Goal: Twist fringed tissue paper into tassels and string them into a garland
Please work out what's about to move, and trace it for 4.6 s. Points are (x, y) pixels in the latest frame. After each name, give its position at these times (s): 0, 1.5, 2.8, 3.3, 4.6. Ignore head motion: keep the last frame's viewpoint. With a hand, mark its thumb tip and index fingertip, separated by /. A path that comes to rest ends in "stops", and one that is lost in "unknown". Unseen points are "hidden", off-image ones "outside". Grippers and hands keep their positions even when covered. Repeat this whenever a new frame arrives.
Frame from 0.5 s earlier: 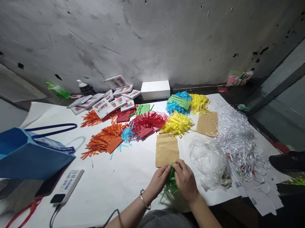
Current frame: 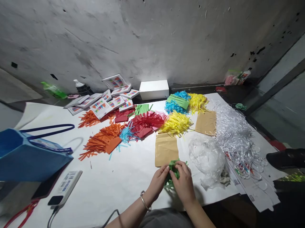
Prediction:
folded stack of green fringed tissue: (172, 174) (170, 184) (187, 128) stops
green fringed tissue tassel sheet: hidden hidden (193, 171) (174, 166) (158, 174)
left hand: (170, 166)/(175, 165) (167, 175)/(172, 172) (198, 152)/(196, 141) (172, 179)/(172, 171) (137, 178)/(139, 170)
right hand: (172, 171)/(172, 168) (172, 171)/(172, 175) (207, 175)/(201, 174) (188, 162)/(179, 158) (168, 181)/(163, 178)

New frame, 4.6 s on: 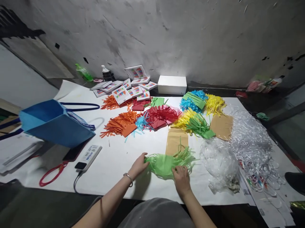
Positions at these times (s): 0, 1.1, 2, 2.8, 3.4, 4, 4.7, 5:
left hand: (149, 163)/(151, 156) (160, 169)/(163, 169) (161, 173)/(164, 171) (162, 171)/(163, 172) (161, 160)/(160, 163) (163, 163)/(165, 159) (162, 159)/(160, 162) (162, 159)/(161, 160)
right hand: (176, 173)/(171, 169) (178, 167)/(178, 157) (198, 171)/(200, 160) (171, 171)/(169, 173) (172, 160)/(172, 165) (169, 163)/(167, 164) (172, 160)/(171, 162) (167, 163)/(167, 165)

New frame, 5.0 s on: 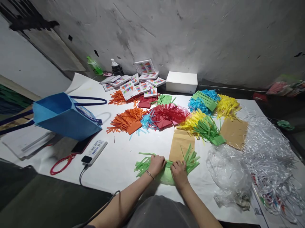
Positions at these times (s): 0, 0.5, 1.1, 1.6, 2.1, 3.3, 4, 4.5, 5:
green fringed tissue tassel sheet: (169, 164) (169, 163) (169, 164) (169, 164) (170, 165) (174, 158) (200, 186) (204, 186) (202, 190)
left hand: (166, 161)/(165, 162) (166, 166)/(168, 166) (163, 163)/(163, 165) (166, 166)/(168, 165) (166, 167)/(165, 169) (167, 173)/(170, 170) (211, 188)/(203, 188) (215, 177)/(209, 180) (222, 170)/(222, 171)
right hand: (171, 167)/(171, 169) (169, 167)/(169, 168) (177, 164)/(176, 165) (171, 165)/(171, 167) (175, 170)/(172, 170) (191, 156)/(187, 156) (213, 185)/(206, 181) (213, 182)/(212, 172) (210, 192)/(206, 192)

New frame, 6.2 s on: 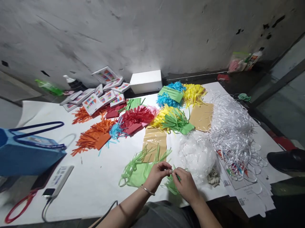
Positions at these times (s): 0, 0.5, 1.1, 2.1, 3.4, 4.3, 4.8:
green fringed tissue tassel sheet: (173, 182) (168, 186) (165, 188) (104, 154) stops
green fringed tissue tassel sheet: (141, 171) (141, 171) (141, 171) (147, 173) (140, 179) (146, 175) (145, 178)
left hand: (173, 172)/(170, 169) (167, 178)/(166, 178) (163, 178)/(161, 182) (136, 187)/(143, 173) (119, 177)/(118, 168) (136, 176)/(137, 175) (136, 179)/(137, 173)
right hand: (174, 172)/(172, 179) (168, 178)/(167, 181) (161, 182)/(161, 185) (147, 185)/(142, 184) (148, 189)/(141, 184) (148, 172)/(147, 169) (146, 183)/(144, 182)

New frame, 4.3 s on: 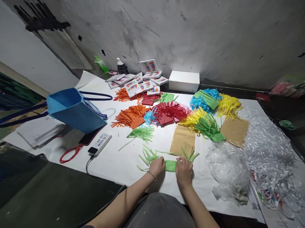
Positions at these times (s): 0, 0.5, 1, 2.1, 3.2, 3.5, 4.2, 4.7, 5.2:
green fringed tissue tassel sheet: (170, 165) (169, 167) (169, 170) (168, 170) (167, 170) (169, 169) (171, 167) (183, 175) (206, 186)
left hand: (164, 162)/(163, 162) (164, 165)/(165, 160) (164, 171)/(165, 171) (163, 170)/(163, 172) (165, 168)/(164, 170) (164, 167)/(164, 169) (170, 166)/(170, 170) (185, 166)/(181, 170) (212, 167)/(209, 169)
right hand: (177, 163)/(176, 160) (173, 172)/(171, 170) (174, 173)/(173, 173) (173, 171)/(172, 172) (170, 170)/(170, 171) (175, 169)/(174, 170) (172, 168)/(170, 168) (185, 171)/(181, 166) (210, 178)/(205, 183)

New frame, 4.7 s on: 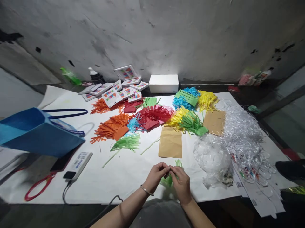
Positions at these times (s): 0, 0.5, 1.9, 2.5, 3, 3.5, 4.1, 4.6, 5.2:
green fringed tissue tassel sheet: (170, 176) (192, 181) (193, 188) (179, 185) (164, 188) (161, 186) (161, 188) (163, 190) (164, 199)
left hand: (171, 167)/(168, 171) (197, 160)/(195, 164) (207, 162)/(205, 162) (175, 169)/(175, 174) (156, 169)/(157, 170) (155, 170)/(156, 173) (156, 173)/(157, 172) (157, 178)/(159, 176) (160, 181)/(162, 184)
right hand: (172, 172)/(168, 167) (197, 172)/(194, 178) (200, 180)/(197, 186) (182, 173)/(180, 179) (166, 174)/(166, 181) (165, 176)/(165, 182) (163, 179)/(161, 185) (161, 182)/(162, 190) (160, 184)/(163, 194)

